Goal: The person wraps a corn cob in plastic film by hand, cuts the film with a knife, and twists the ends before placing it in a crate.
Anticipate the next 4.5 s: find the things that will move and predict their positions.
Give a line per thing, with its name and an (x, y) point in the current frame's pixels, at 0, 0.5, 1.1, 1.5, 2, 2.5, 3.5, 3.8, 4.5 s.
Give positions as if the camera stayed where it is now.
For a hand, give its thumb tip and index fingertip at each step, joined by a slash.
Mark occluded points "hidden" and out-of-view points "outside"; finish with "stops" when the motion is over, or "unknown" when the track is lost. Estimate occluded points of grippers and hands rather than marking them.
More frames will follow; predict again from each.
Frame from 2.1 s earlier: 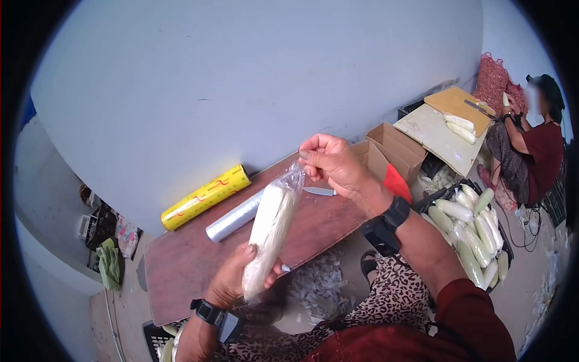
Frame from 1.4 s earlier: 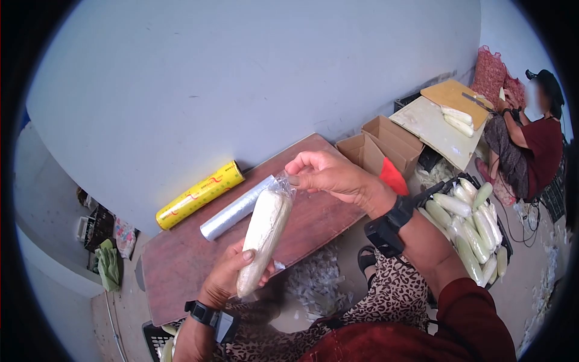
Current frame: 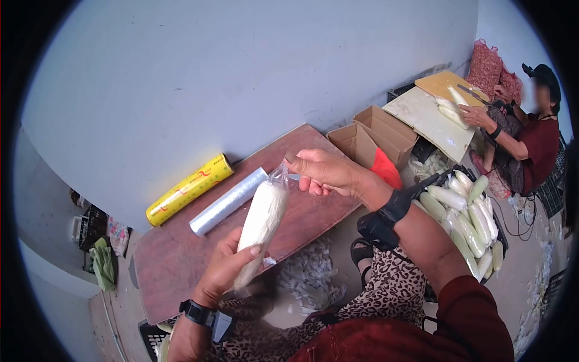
film-wrapped white corn cob: (261, 230) (269, 233) (272, 234) (264, 233) (266, 237) (265, 239) (274, 214) stops
left hand: (260, 249)/(262, 236) (268, 251)/(268, 238) (262, 241)/(272, 228) (274, 246)/(266, 227) (255, 238)/(272, 220) (271, 248)/(273, 221) (277, 241)/(264, 207) (271, 239)/(257, 203) (277, 243)/(263, 208)
right hand: (287, 153)/(292, 172) (283, 180)/(288, 182) (281, 177)/(282, 179) (276, 182)/(277, 185) (281, 180)/(277, 178) (284, 183)/(276, 178) (290, 184)/(288, 184) (293, 190)/(298, 192) (292, 187)/(292, 176)

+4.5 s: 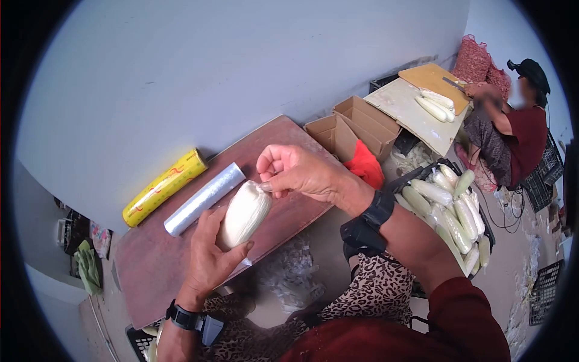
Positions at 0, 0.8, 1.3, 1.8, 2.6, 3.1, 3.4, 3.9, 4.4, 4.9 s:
film-wrapped white corn cob: (243, 216) (236, 247) (233, 245) (229, 241) (211, 226) (243, 239) (252, 242) (227, 225) (213, 216) (218, 223)
left hand: (249, 247)/(233, 209) (233, 233)/(249, 220) (208, 214)/(241, 208) (195, 208)/(229, 197) (163, 207)/(182, 197) (193, 219)/(201, 210) (220, 226)/(218, 224) (178, 216)/(188, 222) (169, 216)/(182, 222) (178, 218)/(190, 220)
right hand: (262, 187)/(262, 175) (252, 193)/(243, 187) (237, 234)/(213, 179) (237, 245)/(198, 198) (242, 258)/(236, 223) (255, 261)/(249, 246) (265, 264)/(260, 251) (276, 205)/(267, 203) (283, 154)/(278, 144) (263, 196)/(251, 188)

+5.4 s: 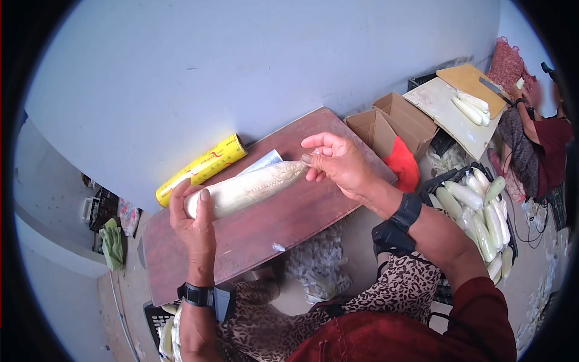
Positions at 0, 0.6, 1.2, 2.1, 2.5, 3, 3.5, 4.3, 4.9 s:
film-wrapped white corn cob: (246, 188) (260, 177) (278, 176) (262, 177) (268, 173) (272, 174) (270, 170) (253, 180) (248, 182)
left hand: (201, 192)/(189, 181) (174, 190)/(187, 175) (265, 207)/(242, 177) (204, 187)/(198, 170) (208, 183)/(241, 186) (251, 214)/(226, 173) (247, 208)/(230, 175) (213, 191)/(210, 181) (184, 188)/(189, 177)
right hand: (304, 157)/(302, 151) (322, 126)/(323, 125) (328, 124)/(328, 120) (320, 127)/(321, 121) (319, 123)/(321, 116) (326, 116)/(324, 116) (330, 118)/(329, 119) (303, 164)/(297, 149) (294, 151)/(288, 156)

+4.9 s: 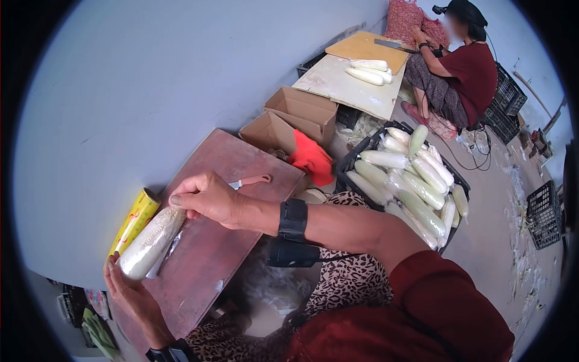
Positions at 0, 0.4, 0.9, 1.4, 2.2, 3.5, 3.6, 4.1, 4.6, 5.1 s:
film-wrapped white corn cob: (151, 243) (142, 253) (153, 251) (159, 211) (207, 179) (456, 197) (456, 197) (468, 175) (458, 191) hidden
left hand: (109, 266)/(110, 254) (95, 283)/(83, 263) (108, 293)/(75, 277) (131, 244)/(123, 226) (265, 239)/(253, 218) (261, 258)/(261, 230) (261, 259)/(260, 232) (267, 258)/(269, 231) (265, 265)/(263, 239) (262, 260)/(259, 237)
right hand: (172, 200)/(171, 205) (179, 206)/(172, 198) (182, 193)/(178, 189) (191, 142)/(188, 155) (186, 139)/(180, 150) (459, 167)/(461, 173) (460, 166)/(462, 172) (462, 177)/(469, 167) (465, 208)/(460, 182) (395, 117)/(396, 99)

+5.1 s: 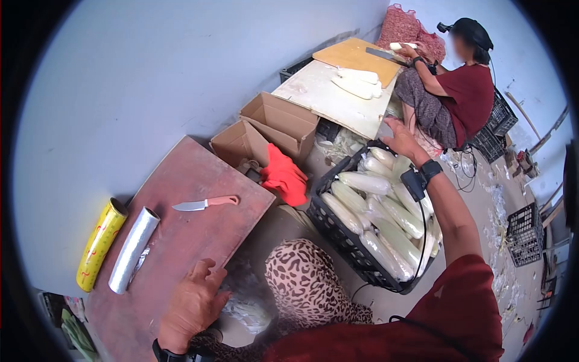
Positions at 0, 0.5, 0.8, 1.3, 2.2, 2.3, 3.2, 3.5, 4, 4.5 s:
pale husked corn cob: (352, 88) (352, 88) (349, 87) (333, 87) (130, 298) (125, 303) (125, 232) (120, 224) stops
left hand: (227, 299)/(222, 276) (214, 277)/(209, 255) (209, 271)/(205, 250) (211, 286)/(206, 263) (154, 334)/(138, 304) (143, 337)/(127, 308) (128, 291)/(125, 290) (130, 283)/(123, 278) (135, 267)/(132, 260) (140, 258)/(136, 251)
right hand: (382, 139)/(385, 118) (359, 98)/(368, 80) (355, 98)/(364, 83) (344, 102)/(346, 91) (145, 319)/(98, 294) (137, 318)/(94, 303) (131, 240)/(129, 226) (125, 232)/(126, 219) stops

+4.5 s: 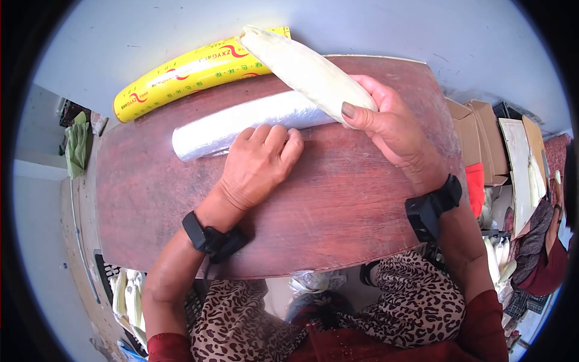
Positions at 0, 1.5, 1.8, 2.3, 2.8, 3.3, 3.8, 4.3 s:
pale husked corn cob: (309, 76) (321, 74) (320, 78) (322, 73) (322, 82) (306, 131) (313, 145) (308, 144)
clear plastic film roll: (258, 119) (259, 122) (260, 125) (262, 124) (263, 126) (266, 114) (271, 121) (268, 120)
left hand: (286, 152)/(292, 139) (333, 160)/(334, 153) (337, 156)/(337, 155) (347, 154)/(344, 144) (350, 156)/(349, 155) (361, 176)/(346, 177) (361, 186)/(348, 177) (341, 218)/(340, 195)
right hand: (341, 107)/(331, 82) (356, 97)/(337, 88) (358, 105)/(338, 91) (358, 100)/(338, 90) (360, 114)/(341, 94) (335, 158)/(335, 111) (334, 156)/(332, 122) (341, 151)/(335, 128)

